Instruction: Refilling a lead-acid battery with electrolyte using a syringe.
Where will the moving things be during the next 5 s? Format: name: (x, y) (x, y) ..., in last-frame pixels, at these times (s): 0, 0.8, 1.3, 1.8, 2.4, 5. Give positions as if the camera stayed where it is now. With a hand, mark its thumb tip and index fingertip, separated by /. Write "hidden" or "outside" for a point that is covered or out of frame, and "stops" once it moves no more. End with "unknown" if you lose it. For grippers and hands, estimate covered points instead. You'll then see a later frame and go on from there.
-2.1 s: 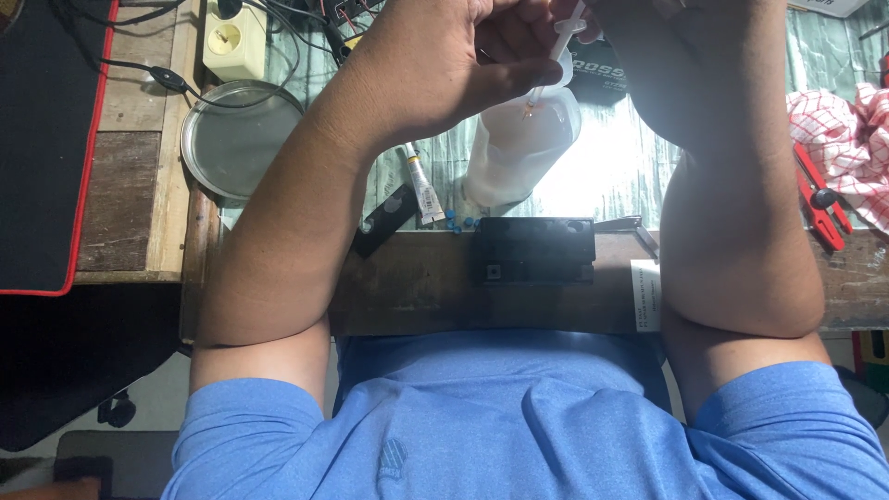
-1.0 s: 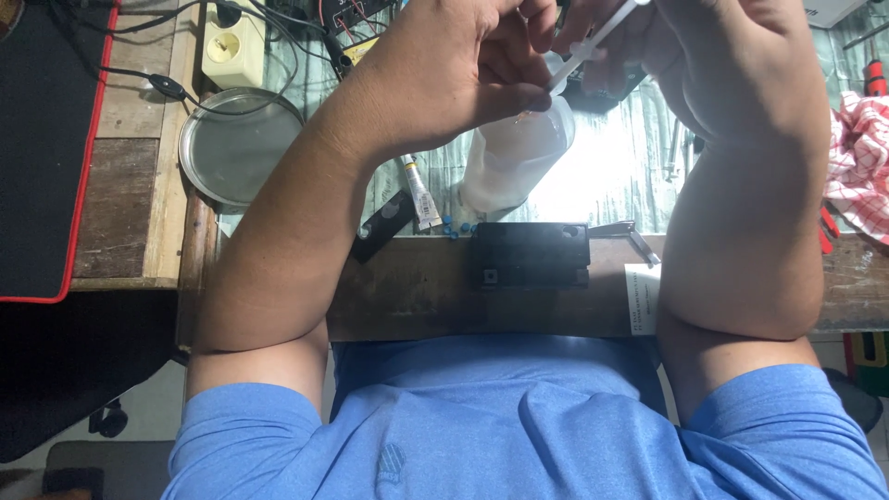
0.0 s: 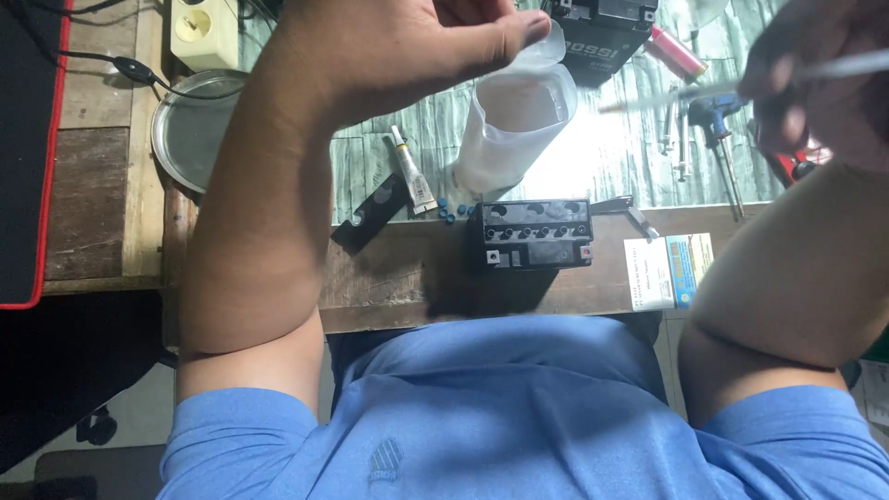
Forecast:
thin clear plastic syringe: (743, 87) (666, 222) (655, 226) (650, 227) (646, 225) (550, 30)
left hand: (538, 32)/(497, 50) (506, 113)/(478, 82) (500, 126)/(469, 95) (499, 126)/(467, 98) (500, 123)/(470, 94) (553, 50)/(537, 32)
right hand: (878, 105)/(789, 82) (774, 193)/(715, 175) (741, 206)/(689, 179) (710, 213)/(692, 171) (682, 212)/(681, 190) unknown

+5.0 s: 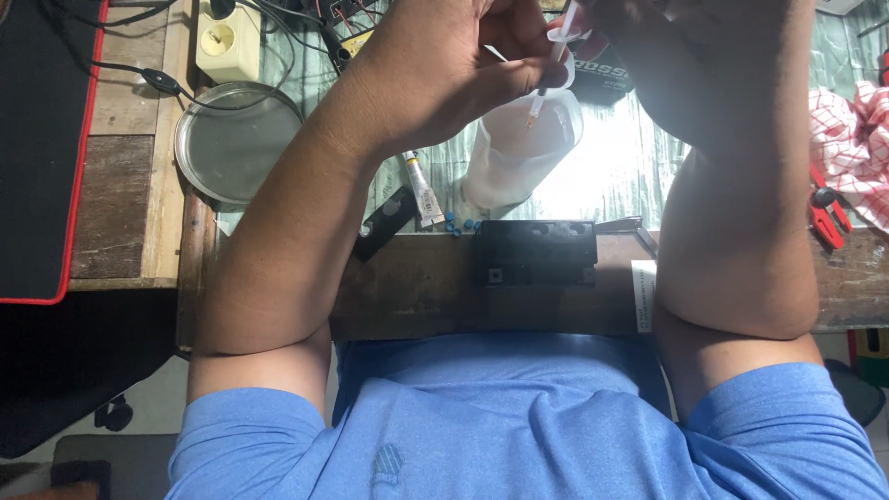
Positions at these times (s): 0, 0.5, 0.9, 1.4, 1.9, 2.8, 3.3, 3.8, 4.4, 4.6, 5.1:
thin clear plastic syringe: (556, 56) (553, 57) (551, 58) (550, 58) (550, 56) (543, 47) (555, 39) (683, 36) (686, 225) (657, 231) (646, 238)
left hand: (556, 77)/(544, 55) (539, 61)/(543, 50) (547, 67)/(542, 54) (547, 67)/(541, 57) (551, 69)/(545, 62) (565, 57)/(547, 50) (576, 57)/(563, 40) (521, 133)/(506, 77) (499, 147)/(482, 100) (500, 148)/(479, 99) (497, 149)/(476, 105)

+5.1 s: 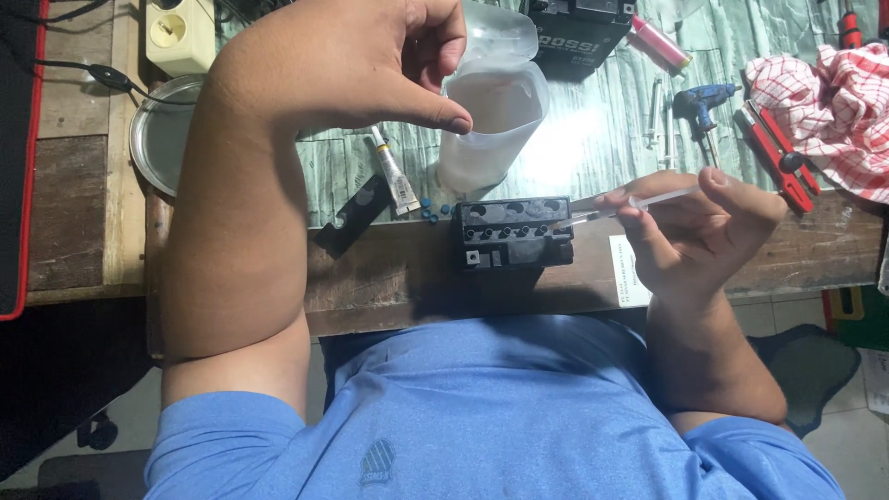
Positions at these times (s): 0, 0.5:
right hand: (631, 209)/(706, 189) (622, 208)/(671, 194)

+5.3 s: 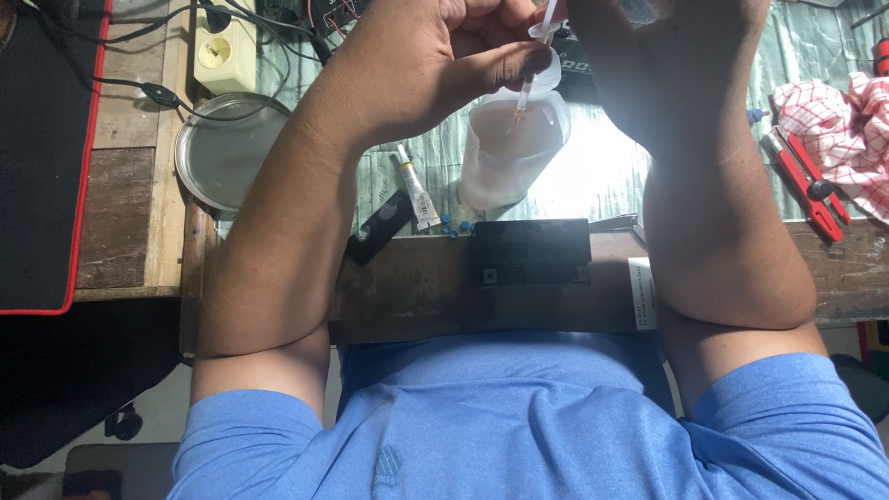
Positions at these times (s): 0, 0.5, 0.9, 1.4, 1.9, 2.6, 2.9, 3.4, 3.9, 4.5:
thin clear plastic syringe: (539, 49) (539, 49) (536, 53) (546, 57) (545, 48) (592, 66) (607, 69) (744, 81) (671, 222) (650, 233)
left hand: (546, 57)/(531, 47) (550, 56)/(538, 57) (546, 66)/(539, 63) (565, 69)/(568, 59) (554, 56)/(540, 45) (531, 102)/(485, 106) (522, 200)/(473, 204) (504, 275)/(457, 237) (493, 303)/(452, 236) (495, 301)/(454, 238)

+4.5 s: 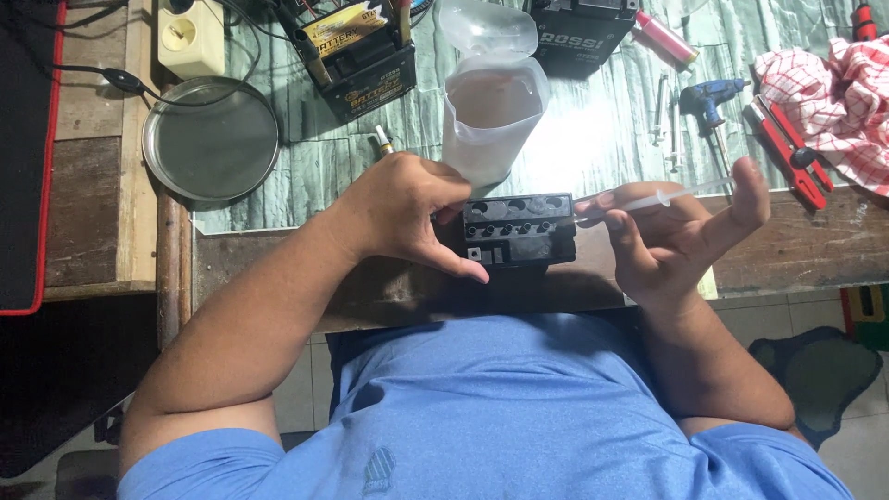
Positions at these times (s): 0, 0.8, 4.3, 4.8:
thin clear plastic syringe: (632, 206) (619, 212) (516, 15) (511, 9)
left hand: (480, 284)/(436, 221) (480, 284)/(441, 217) (526, 43)/(513, 4) (524, 38)/(491, 11)
right hand: (614, 207)/(727, 171) (610, 217)/(671, 205) outside unknown

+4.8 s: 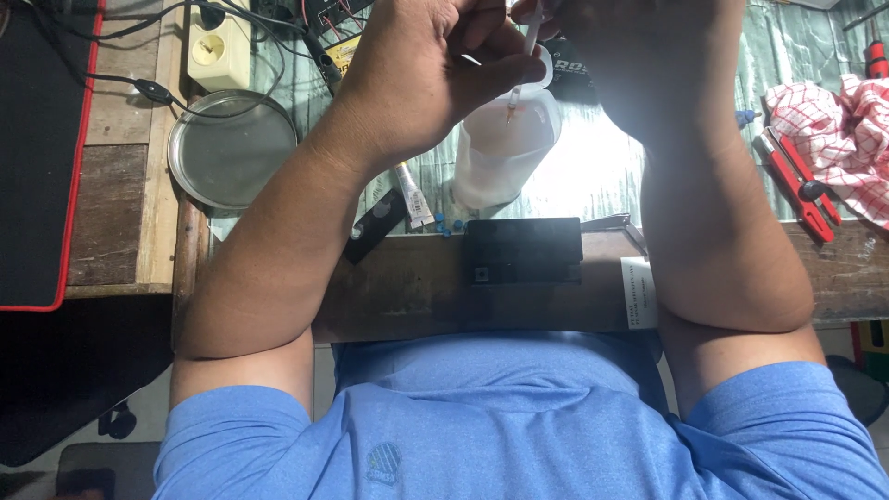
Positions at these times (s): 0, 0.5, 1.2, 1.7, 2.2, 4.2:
thin clear plastic syringe: (529, 44) (529, 45) (527, 45) (528, 49) (525, 47) (679, 50)
left hand: (540, 72)/(510, 46) (542, 72)/(522, 50) (537, 73)/(520, 50) (535, 77)/(521, 54) (533, 72)/(537, 45) (492, 132)/(436, 95)

